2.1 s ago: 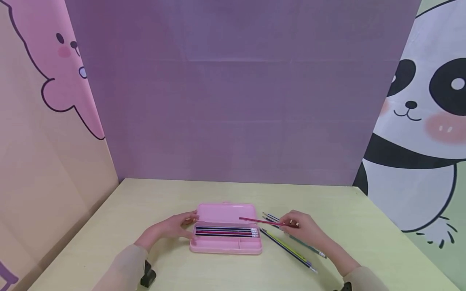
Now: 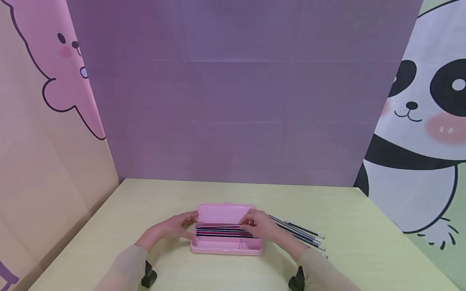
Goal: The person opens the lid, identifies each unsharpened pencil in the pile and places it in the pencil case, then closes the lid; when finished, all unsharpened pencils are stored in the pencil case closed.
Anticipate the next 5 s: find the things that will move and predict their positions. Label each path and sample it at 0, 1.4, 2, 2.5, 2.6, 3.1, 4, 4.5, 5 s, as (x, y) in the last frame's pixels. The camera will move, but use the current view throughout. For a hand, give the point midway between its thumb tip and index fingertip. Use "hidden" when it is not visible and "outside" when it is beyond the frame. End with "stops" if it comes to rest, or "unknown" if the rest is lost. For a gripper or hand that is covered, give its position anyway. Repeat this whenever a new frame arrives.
right hand: (249, 223) (248, 224) (253, 220) (262, 220) (263, 220) (273, 221) (286, 236) (293, 247) (297, 247)

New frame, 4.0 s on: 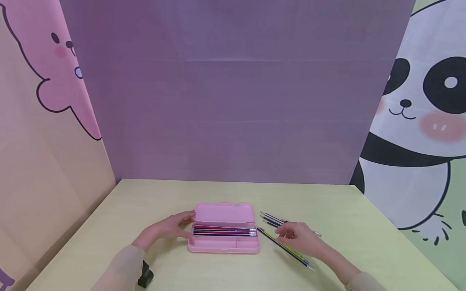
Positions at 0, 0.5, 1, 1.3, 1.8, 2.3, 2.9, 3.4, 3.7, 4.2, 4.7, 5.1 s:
dark blue pencil: (285, 249) (285, 249) (287, 247) (288, 246) (289, 247) (294, 238) (286, 225) (261, 218) (250, 215) (232, 218) (224, 224) (223, 231)
right hand: (283, 234) (290, 245) (294, 245) (296, 246) (299, 248) (307, 240) (297, 225) (280, 218) (269, 215) (253, 217) (244, 222) (243, 226)

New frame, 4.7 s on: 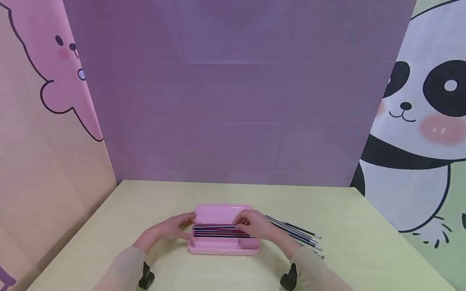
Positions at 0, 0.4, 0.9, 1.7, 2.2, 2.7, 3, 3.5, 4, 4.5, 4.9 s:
right hand: (244, 223) (243, 227) (244, 226) (256, 209) (261, 204) (263, 198) (262, 200) (263, 216) (260, 233) (259, 232) (259, 228)

